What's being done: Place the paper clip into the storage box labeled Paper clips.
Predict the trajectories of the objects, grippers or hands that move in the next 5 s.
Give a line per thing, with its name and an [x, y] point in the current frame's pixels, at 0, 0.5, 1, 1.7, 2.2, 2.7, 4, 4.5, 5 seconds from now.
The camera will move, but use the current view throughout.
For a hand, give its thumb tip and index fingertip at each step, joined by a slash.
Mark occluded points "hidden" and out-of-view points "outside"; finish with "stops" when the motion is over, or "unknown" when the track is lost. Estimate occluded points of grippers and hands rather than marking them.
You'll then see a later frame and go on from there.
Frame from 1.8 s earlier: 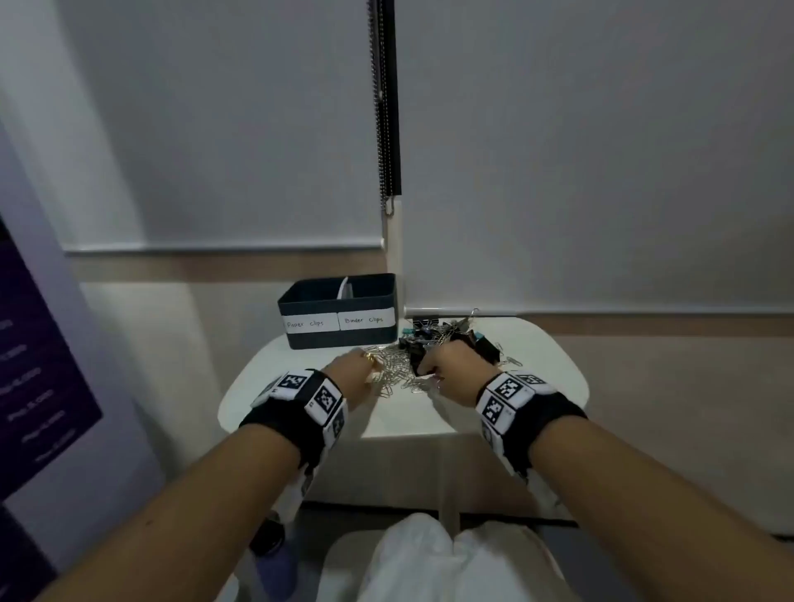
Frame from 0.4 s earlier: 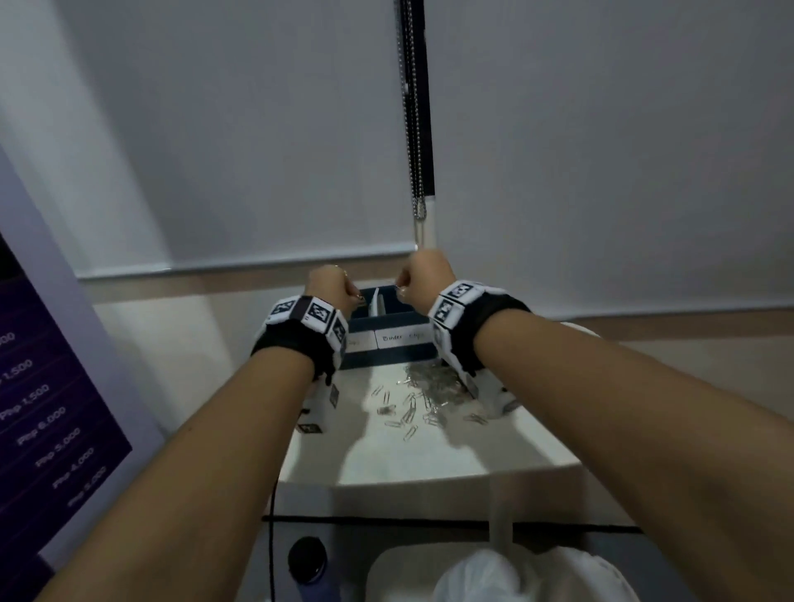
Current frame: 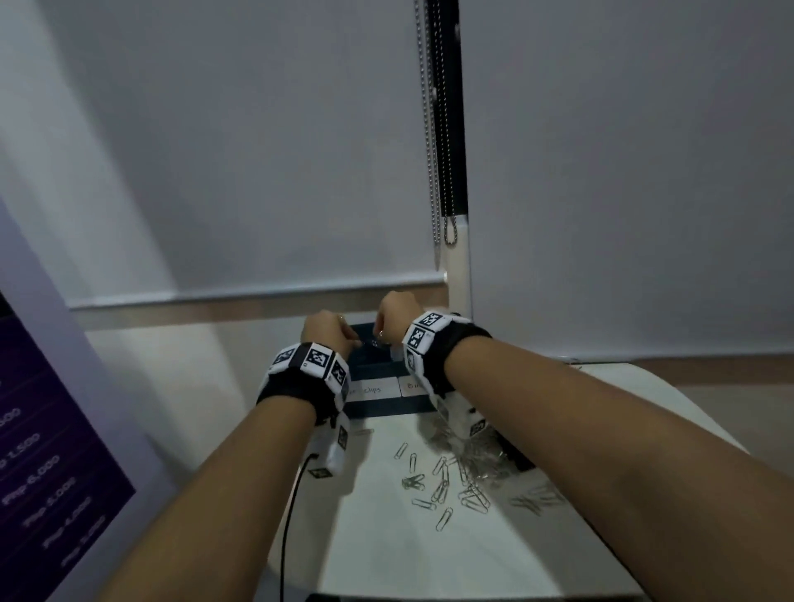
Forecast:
silver paper clip: [413, 482] [413, 482] [417, 476] [364, 367] hidden hidden hidden hidden hidden
left hand: [359, 340]/[354, 338] [418, 453]/[404, 434] [418, 486]/[409, 464] [357, 369]/[360, 374] [363, 332]/[362, 319] [415, 439]/[380, 457] [366, 330]/[361, 332] [412, 405]/[417, 397] [441, 459]/[438, 443]
right hand: [375, 328]/[380, 324] [449, 408]/[442, 416] [450, 431]/[452, 432] [387, 336]/[387, 334] [386, 334]/[383, 335] [456, 422]/[466, 433] [395, 326]/[391, 324] [450, 392]/[442, 399] [472, 446]/[465, 447]

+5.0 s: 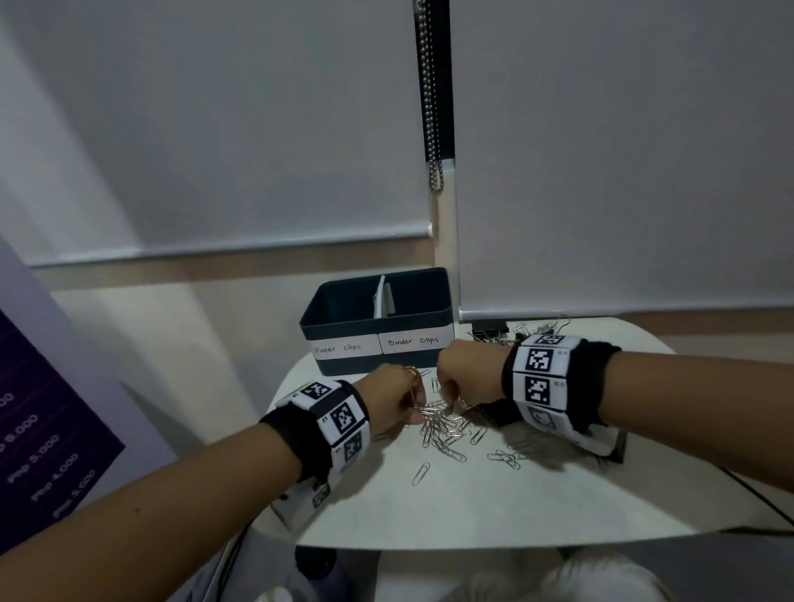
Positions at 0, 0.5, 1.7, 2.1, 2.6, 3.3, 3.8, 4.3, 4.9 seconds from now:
silver paper clip: [421, 473] [421, 473] [421, 473] [421, 473] [421, 473] [421, 473] [421, 473] [403, 448] hidden
silver paper clip: hidden hidden hidden [413, 403] [337, 307] hidden hidden hidden hidden
left hand: [422, 414]/[420, 398] [392, 369]/[393, 366] [427, 427]/[421, 405] [407, 402]/[408, 400] [334, 315]/[333, 314] [359, 334]/[380, 317] [380, 350]/[381, 317] [400, 447]/[404, 433] [400, 422]/[397, 421]
right hand: [453, 401]/[446, 402] [442, 371]/[433, 375] [459, 401]/[447, 410] [449, 386]/[437, 393] [359, 304]/[355, 297] [439, 319]/[417, 320] [437, 356]/[421, 360] [449, 408]/[435, 409] [432, 401]/[438, 393]

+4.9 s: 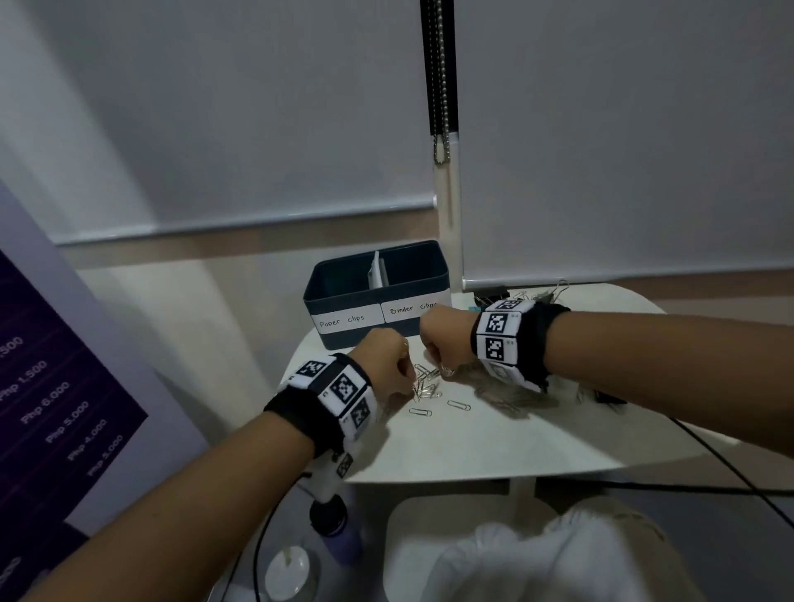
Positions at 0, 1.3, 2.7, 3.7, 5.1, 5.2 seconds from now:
left hand: [408, 379]/[405, 379] [367, 371]/[353, 364] [368, 391]/[372, 405] [446, 402]/[443, 386] [356, 280]/[353, 258] [376, 300]/[379, 280]
right hand: [438, 361]/[443, 355] [492, 375]/[494, 390] [351, 277]/[347, 272] [524, 412]/[529, 431] [379, 261]/[370, 248] [406, 272]/[396, 264]

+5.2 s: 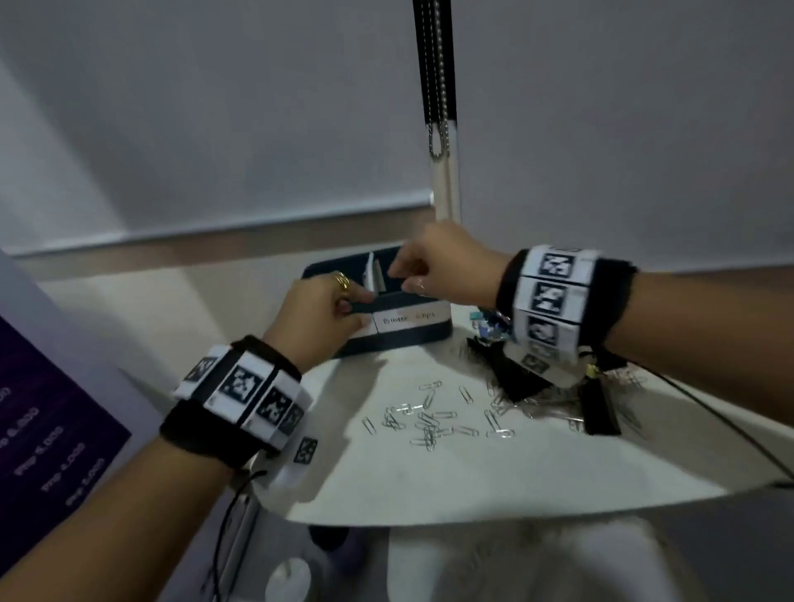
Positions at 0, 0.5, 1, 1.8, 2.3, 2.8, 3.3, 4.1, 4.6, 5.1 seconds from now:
left hand: [369, 312]/[371, 289] [438, 453]/[404, 428] [408, 417]/[418, 415] [331, 286]/[332, 284] [341, 307]/[357, 300] [419, 421]/[374, 398] [389, 419]/[353, 407] [331, 359]/[343, 372] [337, 278]/[343, 269] [405, 414]/[415, 396]
right hand: [402, 280]/[389, 271] [497, 426]/[503, 432] [483, 405]/[470, 409] [358, 251]/[362, 256] [406, 305]/[399, 311] [446, 406]/[432, 397] [439, 388]/[428, 396] [386, 330]/[385, 335] [396, 298]/[388, 305] [435, 422]/[441, 412]

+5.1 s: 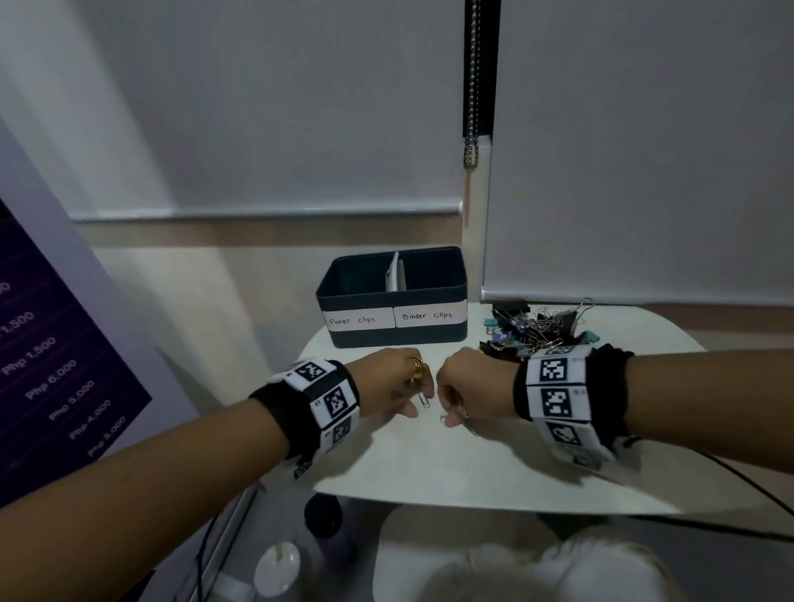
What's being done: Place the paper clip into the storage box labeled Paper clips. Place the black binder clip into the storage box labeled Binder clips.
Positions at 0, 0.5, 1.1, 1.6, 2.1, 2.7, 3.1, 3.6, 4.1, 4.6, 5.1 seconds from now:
silver paper clip: [423, 400] [388, 404] hidden hidden hidden hidden hidden hidden hidden hidden hidden
left hand: [416, 405]/[427, 390] [389, 395]/[389, 395] [384, 396]/[391, 410] [345, 267]/[349, 265] [512, 397]/[517, 394] [483, 408]/[487, 401] [479, 403]/[486, 390] [399, 307]/[400, 315] [371, 285]/[365, 286] [470, 338]/[473, 322] [541, 362]/[531, 351]
right hand: [444, 416]/[450, 408] [472, 397]/[473, 415] [463, 417]/[473, 425] [370, 271]/[374, 268] [587, 378]/[563, 393] [548, 407]/[546, 410] [549, 398]/[544, 404] [481, 302]/[476, 318] [397, 272]/[395, 271] [549, 350]/[538, 348] [559, 349]/[556, 353]

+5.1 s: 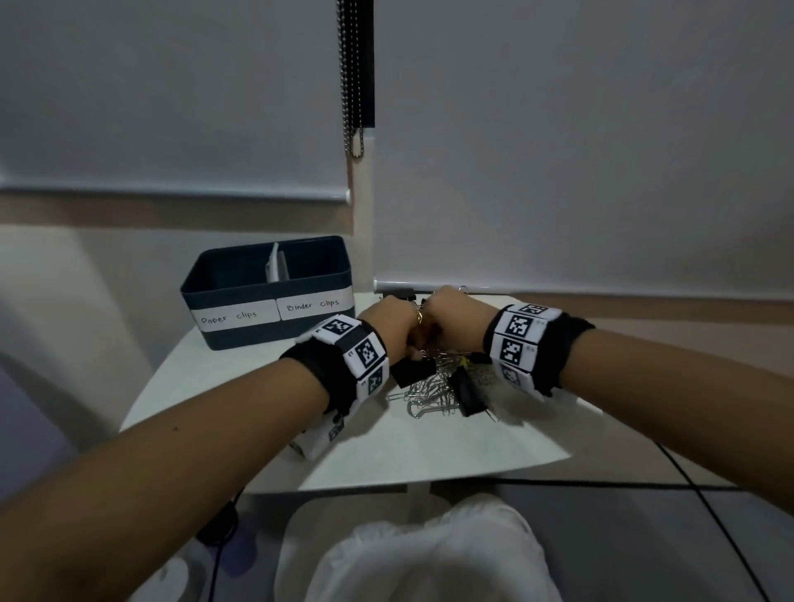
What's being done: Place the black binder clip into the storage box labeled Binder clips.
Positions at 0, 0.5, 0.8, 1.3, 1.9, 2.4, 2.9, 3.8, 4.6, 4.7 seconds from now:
large black binder clip: [465, 391] [465, 391] [465, 391] [465, 391] [465, 391] [465, 391] [465, 391] [465, 391] [407, 389] [352, 378]
left hand: [417, 346]/[410, 337] [416, 340]/[412, 347] [445, 362]/[442, 354] [446, 366]/[458, 364] [457, 353]/[460, 353] [351, 278]/[356, 272] [194, 263]/[206, 255] [427, 444]/[441, 420] [375, 398]/[381, 391] [327, 386]/[330, 379]
right hand: [432, 334]/[431, 337] [464, 322]/[462, 327] [489, 345]/[486, 355] [517, 356]/[498, 360] [510, 360]/[504, 361] [430, 281]/[427, 276] [223, 269]/[233, 265] [479, 433]/[463, 390] [466, 400]/[447, 382] [439, 410]/[427, 398]

